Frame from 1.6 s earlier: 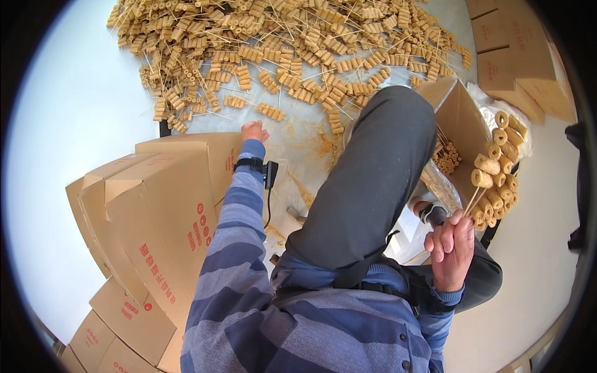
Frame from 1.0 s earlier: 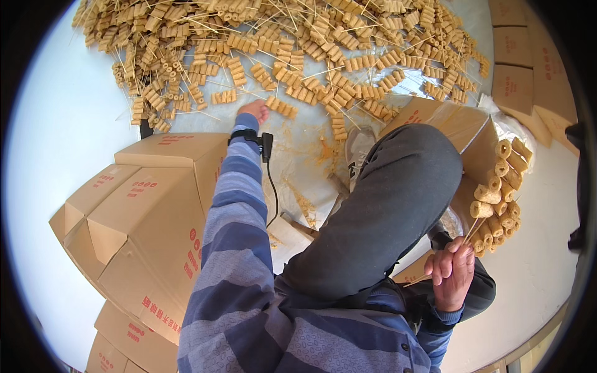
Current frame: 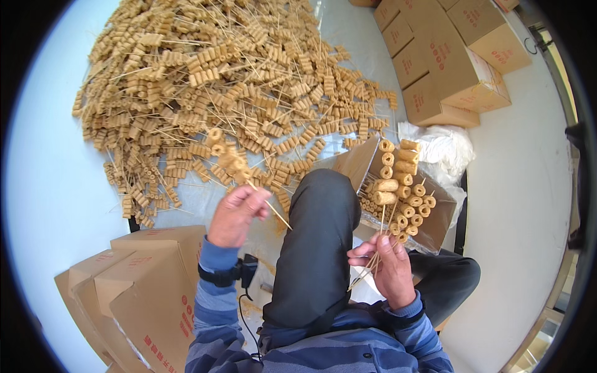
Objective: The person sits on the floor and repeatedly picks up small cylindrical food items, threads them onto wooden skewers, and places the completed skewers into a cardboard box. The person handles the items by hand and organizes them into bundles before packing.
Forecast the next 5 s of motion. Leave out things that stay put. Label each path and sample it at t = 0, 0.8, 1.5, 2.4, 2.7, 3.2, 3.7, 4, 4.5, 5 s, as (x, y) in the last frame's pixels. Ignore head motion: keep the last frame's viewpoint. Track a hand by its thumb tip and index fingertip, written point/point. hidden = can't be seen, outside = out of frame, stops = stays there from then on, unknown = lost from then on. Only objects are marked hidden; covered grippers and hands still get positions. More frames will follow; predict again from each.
bundle of skewered tan food rolls: (401, 191) (448, 255) (433, 272) (421, 268) (415, 267) (410, 276) (422, 275) (412, 283) (410, 286) (405, 272)
left hand: (259, 197)/(263, 196) (431, 310)/(434, 279) (429, 285)/(444, 242) (408, 264)/(416, 239) (383, 257)/(409, 245) (395, 256)/(425, 238) (401, 271)/(426, 242) (402, 278)/(424, 248) (403, 289)/(431, 255) (396, 268)/(416, 235)
right hand: (388, 237)/(370, 242) (421, 294)/(408, 299) (406, 298)/(390, 294) (409, 301)/(388, 294) (407, 301)/(388, 301) (399, 312)/(378, 312) (422, 292)/(402, 305) (413, 299)/(398, 318) (407, 297)/(380, 324) (420, 310)/(426, 265)

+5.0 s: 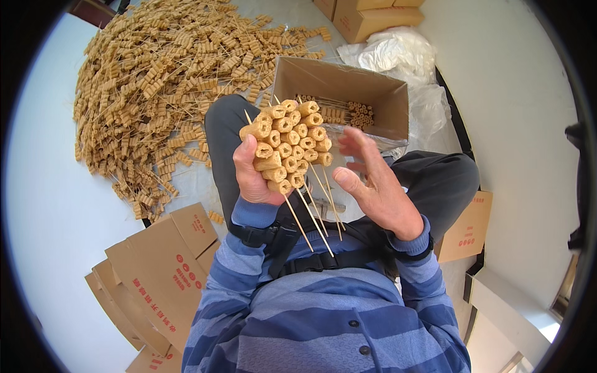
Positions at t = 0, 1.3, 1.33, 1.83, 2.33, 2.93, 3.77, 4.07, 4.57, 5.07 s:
bundle of skewered tan food rolls: (286, 145) (297, 45) (296, 48) (296, 68) (311, 69) (371, 94) (335, 111) (331, 114) (329, 125) (330, 127)
left hand: (243, 134)/(292, 107) (286, 40)/(292, 36) (286, 43)/(289, 39) (293, 88)/(291, 53) (311, 89)/(299, 48) (360, 119)/(377, 74) (337, 126)/(351, 97) (332, 122)/(348, 101) (329, 126)/(343, 106) (326, 122)/(341, 107)
right hand: (325, 185)/(335, 138) (353, 105)/(352, 106) (351, 106)/(350, 108) (339, 118)/(337, 116) (337, 120)/(332, 117) (329, 123)/(324, 124) (333, 132)/(331, 127) (338, 139)/(336, 137) (338, 143)/(338, 145) (337, 141)/(339, 144)

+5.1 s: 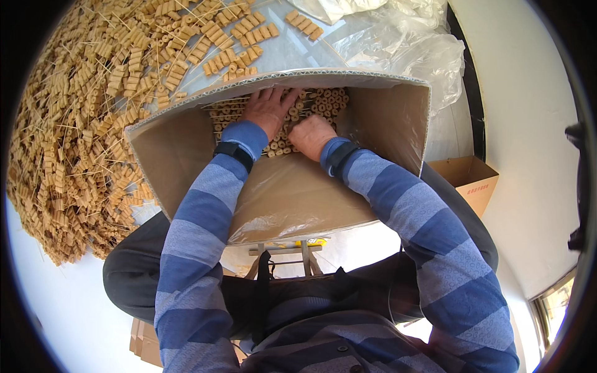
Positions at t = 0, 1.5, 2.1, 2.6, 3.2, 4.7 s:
left hand: (278, 114)/(298, 85) (272, 117)/(275, 96) (273, 126)/(262, 120) (264, 137)/(257, 131) (260, 144)/(260, 141) (257, 139)/(257, 140)
right hand: (300, 141)/(304, 141) (296, 101)/(299, 95) (297, 130)/(310, 120) (295, 123)/(307, 116) (294, 122)/(310, 122) (281, 112)/(302, 127)

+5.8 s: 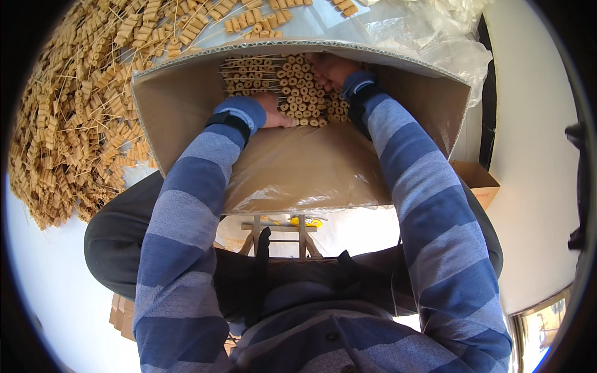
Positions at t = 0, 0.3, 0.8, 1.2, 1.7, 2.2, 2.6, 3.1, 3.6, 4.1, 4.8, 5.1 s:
bundle of skewered tan food rolls: (298, 93) (299, 93) (303, 91) (301, 94) (303, 91) (303, 88) (291, 160) (291, 160) hidden hidden hidden hidden
bundle of skewered tan food rolls: hidden hidden hidden hidden hidden hidden hidden hidden (190, 122) (165, 143) (168, 138) (140, 163)
left hand: (291, 122)/(273, 104) (300, 124)/(277, 110) (297, 121)/(278, 107) (296, 121)/(277, 106) (294, 121)/(278, 105) (281, 112)/(279, 108) (230, 240)/(204, 165) (177, 206)/(178, 202) (203, 116)/(215, 124) (185, 155)/(188, 149) (140, 131)/(147, 134) (141, 160)/(148, 154)
right hand: (304, 54)/(317, 73) (307, 59)/(317, 70) (323, 100)/(339, 108) (319, 115)/(335, 118) (311, 74)/(330, 83) (307, 70)/(324, 83) (321, 99)/(341, 110) (283, 253)/(305, 252) (264, 282)/(288, 280) (259, 252)/(279, 247) (262, 234)/(284, 232) (247, 240)/(271, 236)

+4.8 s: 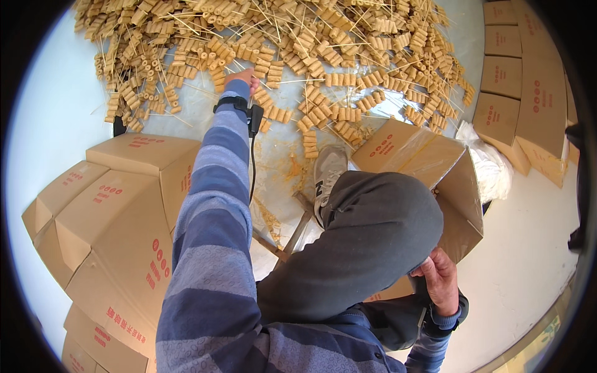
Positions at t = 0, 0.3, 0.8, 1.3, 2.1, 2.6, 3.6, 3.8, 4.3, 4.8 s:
bundle of skewered tan food rolls: (267, 104) (231, 95) (217, 128) (235, 110) (254, 113) (223, 116) (513, 213) (502, 208) (491, 234) (490, 242)
left hand: (253, 69)/(254, 80) (239, 94)/(247, 96) (240, 154)/(242, 149) (221, 145)/(221, 131) (228, 136)/(224, 135) (232, 190)/(245, 208) (285, 125)/(283, 119) (306, 121)/(304, 117) (294, 121)/(299, 116) (273, 111)/(270, 107)
right hand: (423, 258)/(419, 262) (419, 258)/(415, 261) (424, 273)/(420, 274) (417, 277)/(414, 279) (410, 283)/(408, 282) (331, 305)/(324, 278) (483, 256)/(461, 256) (477, 253)/(457, 255) (460, 269)/(440, 268) (457, 276)/(438, 275)

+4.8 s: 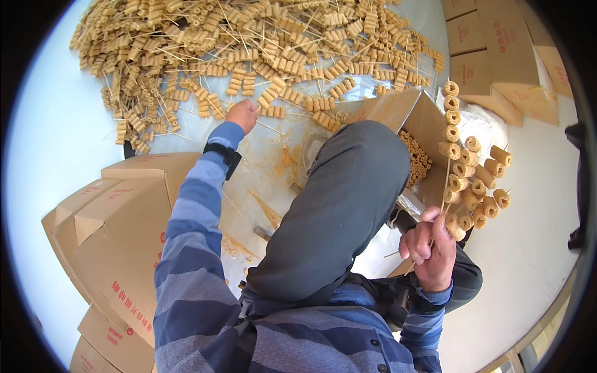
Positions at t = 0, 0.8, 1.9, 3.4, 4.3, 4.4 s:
bundle of skewered tan food rolls: (471, 168) (476, 260) (445, 289) (436, 255) (435, 277) (436, 275)
left hand: (256, 114)/(253, 111) (423, 284)/(427, 272) (434, 274)/(467, 229) (407, 269)/(440, 208) (408, 298)/(450, 235) (401, 296)/(447, 232)
right hand: (447, 215)/(424, 216) (436, 295)/(416, 303) (407, 318)/(381, 327) (424, 287)/(396, 283) (416, 309)/(386, 308) (423, 306)/(384, 309)

